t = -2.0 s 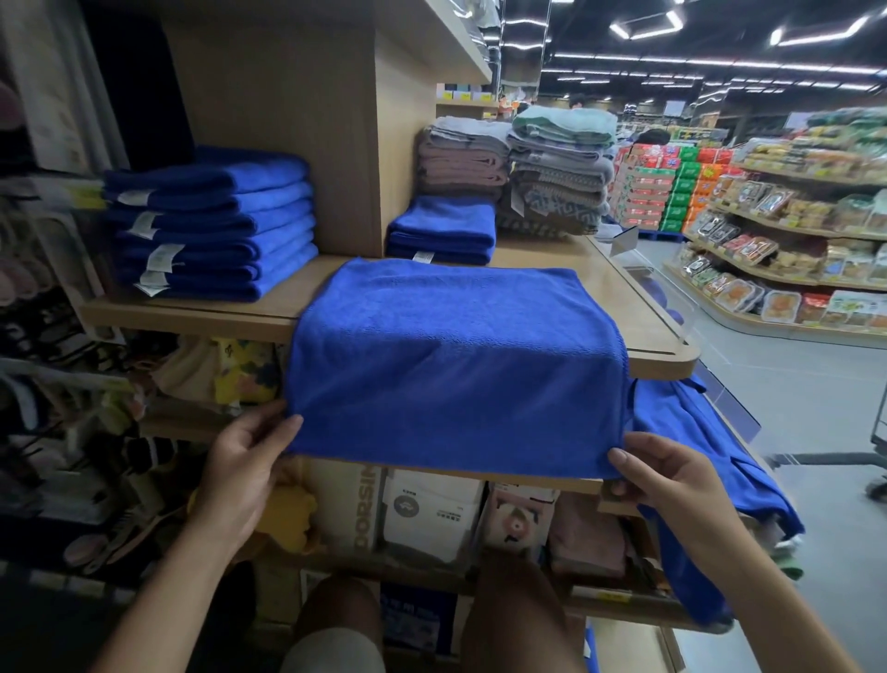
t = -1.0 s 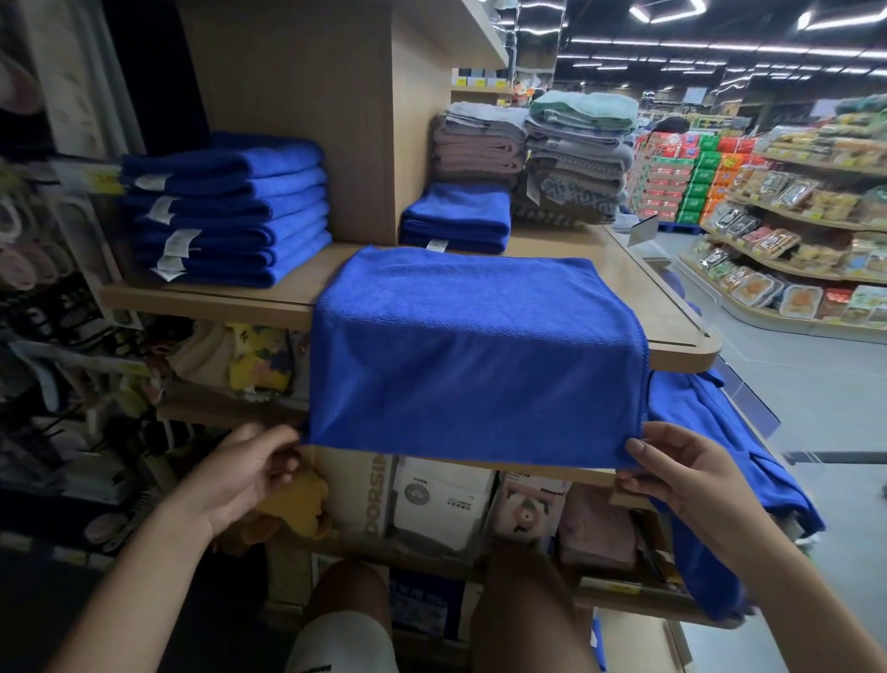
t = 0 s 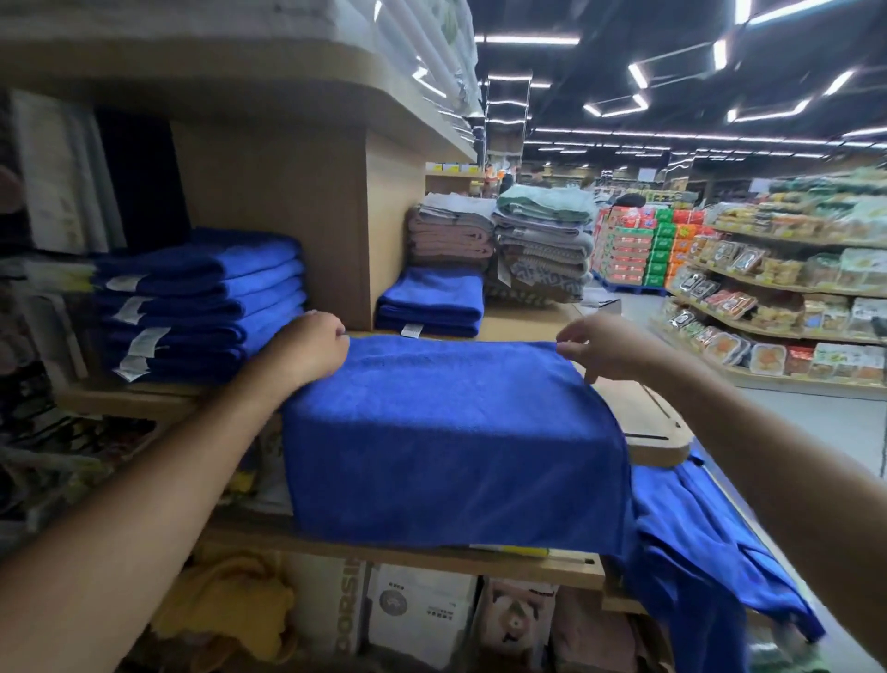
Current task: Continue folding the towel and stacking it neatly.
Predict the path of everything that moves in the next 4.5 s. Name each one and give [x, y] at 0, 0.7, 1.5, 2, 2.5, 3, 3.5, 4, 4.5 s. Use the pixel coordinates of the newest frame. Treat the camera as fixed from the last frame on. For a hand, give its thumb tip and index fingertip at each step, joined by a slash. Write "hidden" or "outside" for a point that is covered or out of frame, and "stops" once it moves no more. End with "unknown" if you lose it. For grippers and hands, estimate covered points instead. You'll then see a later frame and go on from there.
blue microfiber towel: [460, 433] [455, 424] [458, 367] [451, 417] [452, 382] [469, 379] [473, 378] [477, 376] [528, 364]
left hand: [341, 337]/[336, 345] [339, 311]/[343, 312] [327, 240]/[330, 222] [357, 346]/[386, 345] [428, 359]/[416, 339] [431, 364]/[417, 341] [432, 362]/[419, 339] [451, 371]/[436, 343] [525, 384]/[497, 358]
right hand: [564, 345]/[569, 361] [567, 336]/[566, 344] [596, 264]/[590, 264] [525, 369]/[519, 372] [446, 369]/[464, 345] [546, 378]/[574, 361] [564, 357]/[569, 354] [561, 353]/[579, 334] [541, 257]/[540, 226]

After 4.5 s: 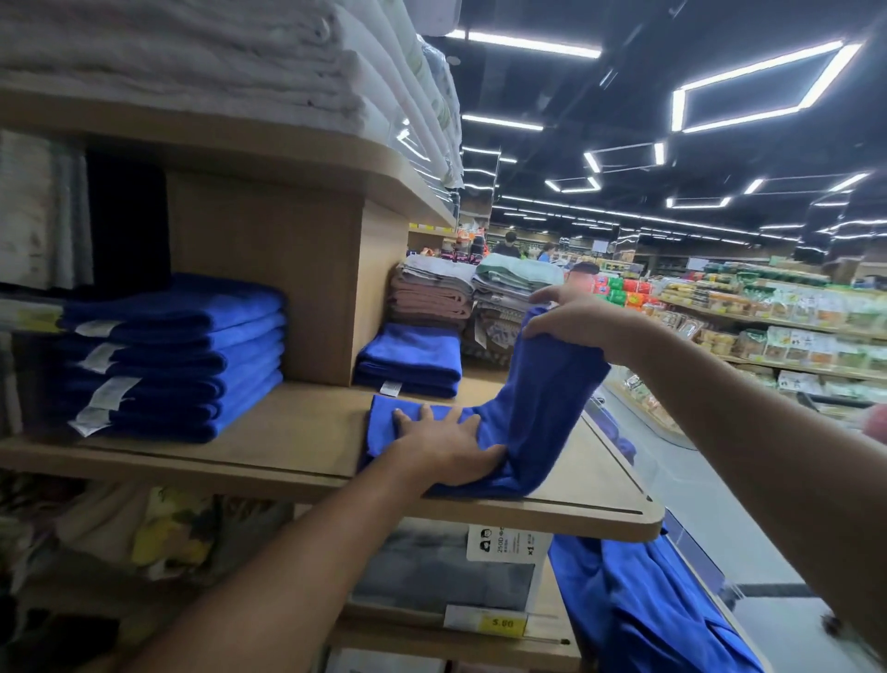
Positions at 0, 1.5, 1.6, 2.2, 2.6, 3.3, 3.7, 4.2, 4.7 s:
blue microfiber towel: [510, 430] [439, 440] [439, 440] [449, 343] [443, 284] [418, 334] [432, 339] stops
blue microfiber towel: hidden hidden hidden hidden hidden hidden hidden [632, 573] [671, 499]
left hand: [506, 450]/[476, 420] [401, 422]/[400, 394] [402, 422]/[402, 392] [408, 358]/[410, 369] [406, 309]/[404, 313] [388, 342]/[393, 335] [469, 432]/[454, 415] [517, 465]/[497, 436] [522, 449]/[511, 439]
right hand: [525, 329]/[523, 299] [466, 414]/[494, 435] [468, 416]/[488, 442] [478, 321]/[484, 281] [472, 277]/[477, 265] [442, 338]/[454, 329] [550, 362]/[539, 356] [637, 537]/[646, 545] [695, 419]/[682, 418]

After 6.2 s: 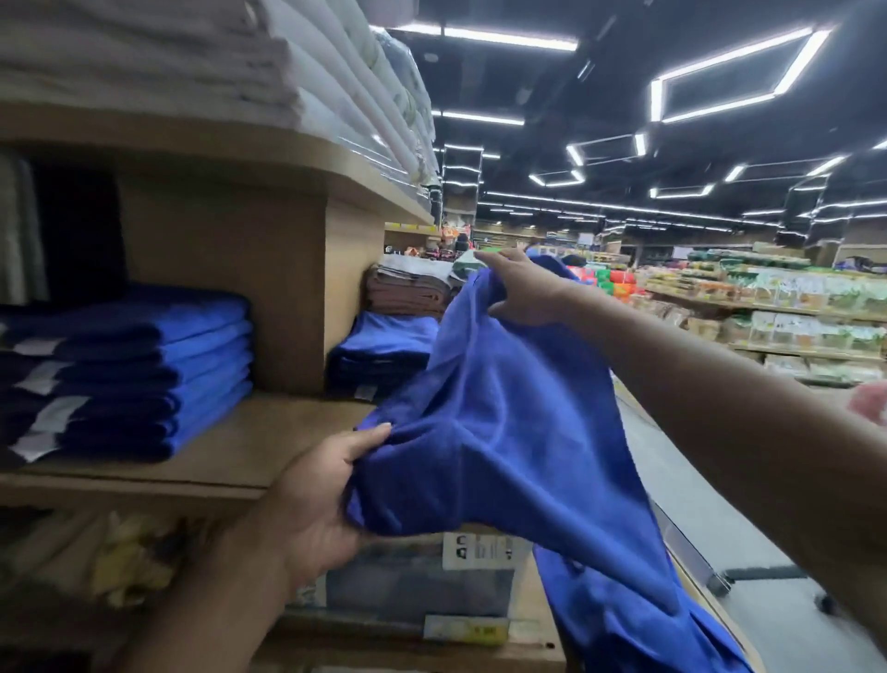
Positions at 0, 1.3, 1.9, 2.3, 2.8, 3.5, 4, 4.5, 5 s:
blue microfiber towel: [513, 423] [522, 451] [520, 443] [511, 466] [507, 468] [486, 423] [506, 473] [495, 473] [494, 459]
left hand: [401, 431]/[441, 444] [450, 392]/[437, 398] [450, 335]/[444, 342] [384, 425]/[370, 445] [501, 407]/[482, 423] [452, 313]/[473, 302] [488, 400]/[463, 412] [491, 409]/[489, 406] [504, 356]/[509, 358]
right hand: [497, 309]/[480, 262] [475, 431]/[474, 442] [487, 422]/[476, 437] [484, 438]/[487, 455] [483, 439]/[482, 460] [485, 443]/[496, 456] [484, 454]/[478, 457] [485, 444]/[469, 448] [482, 416]/[492, 404]

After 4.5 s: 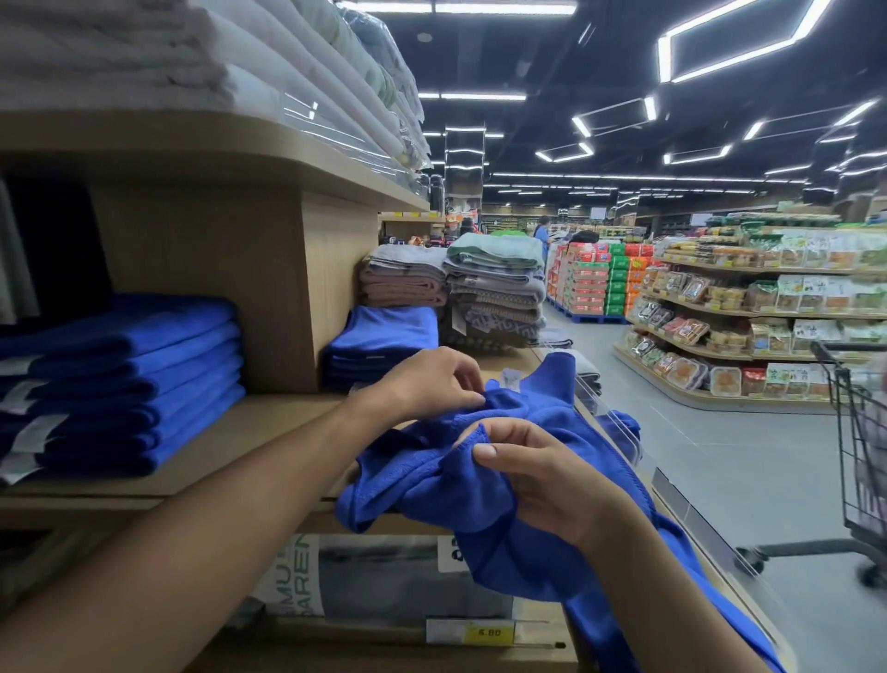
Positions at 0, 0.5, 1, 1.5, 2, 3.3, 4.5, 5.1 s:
blue microfiber towel: [485, 472] [478, 459] [485, 421] [374, 365] [270, 345] [365, 514] [417, 442] [402, 492]
left hand: [484, 401]/[482, 398] [483, 346]/[490, 348] [452, 295]/[462, 297] [354, 62]/[370, 87] outside [119, 217]/[121, 224] [285, 302]/[286, 316] [206, 462]/[237, 464]
right hand: [464, 445]/[448, 449] [464, 412]/[472, 399] [447, 302]/[475, 305] [431, 242]/[452, 233] [452, 288]/[458, 297] [564, 312]/[534, 298] [519, 327]/[520, 340] [567, 484]/[563, 492]

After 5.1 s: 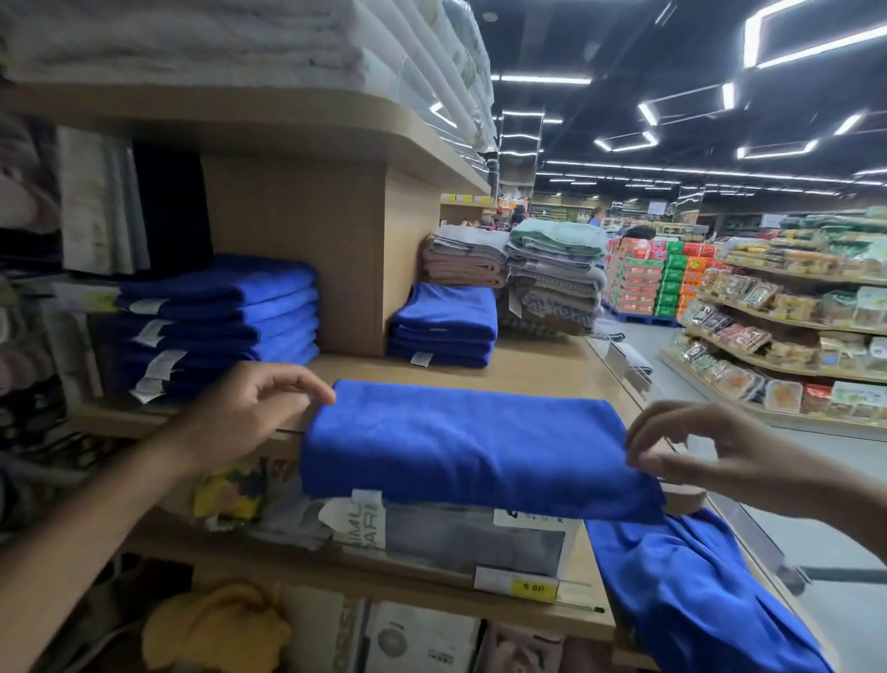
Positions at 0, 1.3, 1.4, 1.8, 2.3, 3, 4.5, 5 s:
blue microfiber towel: [474, 444] [489, 410] [489, 411] [489, 410] [484, 389] [406, 409] [419, 397] [441, 328]
left hand: [307, 399]/[334, 403] [480, 403]/[471, 377] [481, 404]/[472, 378] [480, 402]/[472, 377] [497, 405]/[486, 387] [352, 348]/[368, 357] [385, 372]/[388, 352] [391, 334]/[403, 347]
right hand: [635, 450]/[626, 461] [565, 408]/[597, 401] [560, 408]/[595, 403] [564, 362]/[593, 376] [518, 296]/[516, 309] [346, 357]/[350, 365] [438, 365]/[459, 368] [474, 288]/[485, 266]

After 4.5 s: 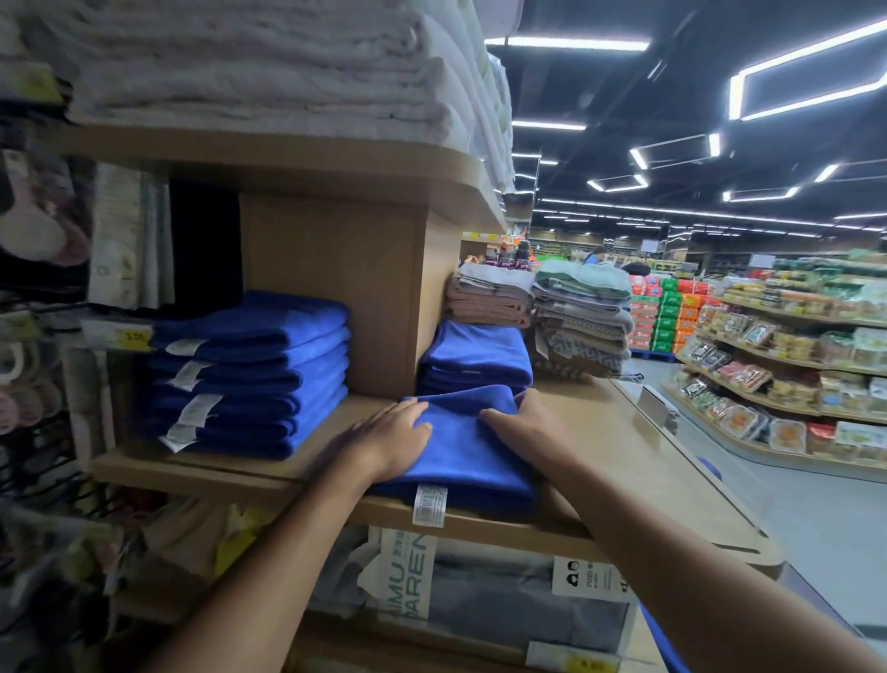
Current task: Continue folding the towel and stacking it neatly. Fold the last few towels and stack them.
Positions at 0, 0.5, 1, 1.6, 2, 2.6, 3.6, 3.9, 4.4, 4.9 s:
blue microfiber towel: [460, 447] [491, 377] [517, 285] [489, 337] stops
blue microfiber towel: [740, 650] [740, 650] [740, 650] [740, 650] [740, 650] [740, 650] [802, 629] [820, 568] [774, 441] [596, 494]
left hand: [425, 419]/[424, 396] [441, 382]/[446, 393] [479, 322]/[471, 315] [452, 343]/[455, 342] [449, 344]/[450, 344] [527, 399]/[500, 374] [629, 495]/[602, 457] [663, 478]/[658, 470] [684, 368]/[678, 376] [487, 400]/[498, 406]
right hand: [482, 413]/[500, 415] [523, 335]/[534, 313] [543, 258]/[552, 251] [506, 321]/[514, 323] [506, 327]/[518, 333] [618, 369]/[615, 371] [763, 504]/[762, 528] [786, 409]/[754, 416] [692, 289]/[687, 284] [594, 394]/[590, 385]

